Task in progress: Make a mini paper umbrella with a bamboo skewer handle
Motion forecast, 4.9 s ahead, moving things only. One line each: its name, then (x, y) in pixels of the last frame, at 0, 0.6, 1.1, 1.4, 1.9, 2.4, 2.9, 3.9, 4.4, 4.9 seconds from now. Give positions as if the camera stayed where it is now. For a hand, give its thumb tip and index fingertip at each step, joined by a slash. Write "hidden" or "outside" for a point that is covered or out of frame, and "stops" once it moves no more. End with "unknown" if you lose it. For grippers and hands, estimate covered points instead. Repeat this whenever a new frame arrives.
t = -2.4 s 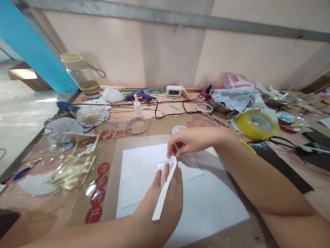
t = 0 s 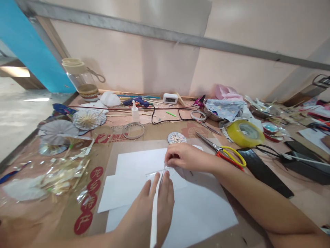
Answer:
narrow white paper strip: (156, 203) (154, 199) (150, 198) (150, 196) (150, 194) (148, 196) (145, 198) (148, 198) (153, 206) (151, 208)
clear triangular ruler: (155, 176) (161, 175) stops

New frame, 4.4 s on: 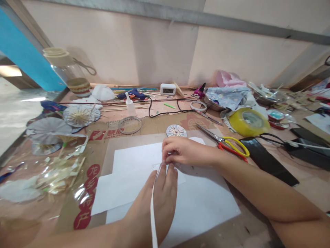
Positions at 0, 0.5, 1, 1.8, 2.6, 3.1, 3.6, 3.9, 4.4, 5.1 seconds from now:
narrow white paper strip: (153, 201) (150, 204) (151, 129) (144, 169) stops
small glue bottle: (130, 106) (130, 106) (130, 106) (130, 106) (130, 106) (133, 94) (160, 101) stops
left hand: (167, 199)/(176, 175) (167, 197)/(176, 173) (168, 193)/(175, 175) (107, 115)/(104, 116) (120, 103)/(120, 97) (140, 101)/(137, 97) (159, 105)/(157, 100) (145, 107)/(143, 101) (137, 100)/(135, 94) unknown
right hand: (166, 160)/(166, 165) (171, 157)/(170, 163) (195, 141)/(191, 144) (162, 138)/(162, 140) (164, 138)/(162, 141) (162, 140)/(161, 142) (162, 141)/(160, 145) (161, 142)/(160, 147) (161, 142)/(160, 146) (162, 141)/(161, 144)

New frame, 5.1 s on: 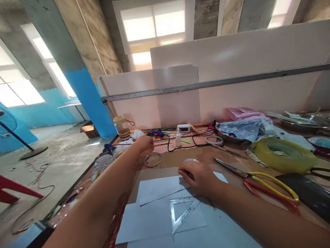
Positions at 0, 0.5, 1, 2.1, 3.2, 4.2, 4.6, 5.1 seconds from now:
bamboo skewer: hidden (152, 128) (157, 132) hidden (151, 142) (155, 137) (164, 161) (166, 164)
right hand: (180, 172)/(180, 175) (181, 172)/(180, 175) (180, 172)/(179, 177) (180, 174)/(179, 177) (180, 171)/(179, 174) (180, 170)/(180, 174) (180, 165)/(180, 171) (200, 163)/(199, 166)

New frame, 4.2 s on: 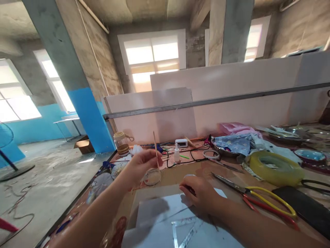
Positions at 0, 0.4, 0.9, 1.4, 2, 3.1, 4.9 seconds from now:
small rectangular piece of thin white paper: (162, 236) (162, 236) (162, 236) (162, 236) (162, 236) (152, 241) outside
large translucent paper sheet: (217, 238) (217, 238) (217, 238) (217, 238) (217, 238) (217, 238) (180, 223)
clear triangular ruler: (184, 231) (184, 231) (184, 231) (184, 236) (211, 222) (214, 207) (214, 207)
bamboo skewer: (157, 155) (167, 178) (167, 181) (161, 182) (159, 184) hidden hidden
left hand: (162, 158)/(161, 158) (172, 172)/(169, 176) (167, 182)/(165, 189) (165, 183)/(163, 188) (164, 185)/(165, 186) (162, 223)/(165, 207) outside
right hand: (182, 188)/(181, 192) (181, 182)/(181, 189) (199, 179)/(199, 183) (184, 226)/(175, 212) (217, 220)/(212, 226) (215, 230)/(217, 228) (215, 247)/outside

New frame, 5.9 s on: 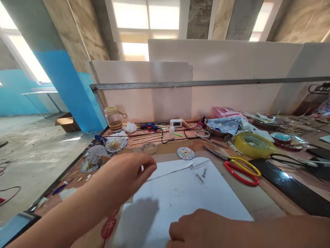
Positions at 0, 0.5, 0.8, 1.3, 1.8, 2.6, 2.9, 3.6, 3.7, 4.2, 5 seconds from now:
narrow white paper strip: (168, 172) (168, 172) (168, 177) (168, 197) (169, 190) (167, 194) (179, 180) stops
bamboo skewer: hidden hidden (157, 137) (168, 157) (159, 179) (156, 184) (154, 169) (156, 165) (156, 165) (154, 160) (159, 155)
mini umbrella canopy with blue floral top: (186, 153) (186, 153) (186, 153) (186, 153) (186, 153) (186, 153) (186, 153) (187, 151) (187, 150) (183, 158) (174, 153)
right hand: outside (174, 186)/(168, 177) (177, 186)/(170, 183) (175, 183)/(175, 186) (175, 190)/(172, 182) (175, 190)/(172, 181) (192, 164)/(185, 159) (191, 159)/(175, 147) (191, 159)/(181, 151) (172, 145)/(179, 149) (174, 155)/(169, 156)

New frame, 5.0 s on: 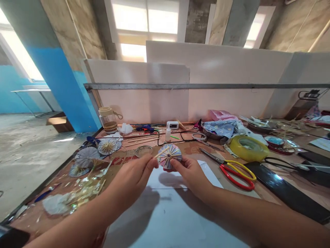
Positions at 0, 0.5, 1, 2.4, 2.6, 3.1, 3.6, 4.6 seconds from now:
small glue bottle: (168, 134) (168, 134) (168, 134) (168, 134) (168, 134) (168, 134) (168, 132) (155, 164)
bamboo skewer: (154, 158) (156, 164) (158, 162) (142, 161) (141, 166) stops
mini umbrella canopy with blue floral top: (170, 156) (170, 155) (166, 163) (177, 146) (180, 157) (176, 158) stops
left hand: (156, 159)/(156, 168) (157, 165)/(159, 171) (158, 167)/(160, 174) (155, 165)/(157, 166) (156, 168)/(158, 170) (155, 167)/(160, 167) (155, 168)/(160, 165) (159, 167)/(158, 168)
right hand: (169, 159)/(164, 160) (172, 158)/(165, 158) (175, 168)/(171, 165) (180, 142)/(182, 140) (185, 147)/(183, 144) (176, 134)/(175, 129) (165, 131)/(166, 130) (165, 149)/(169, 156)

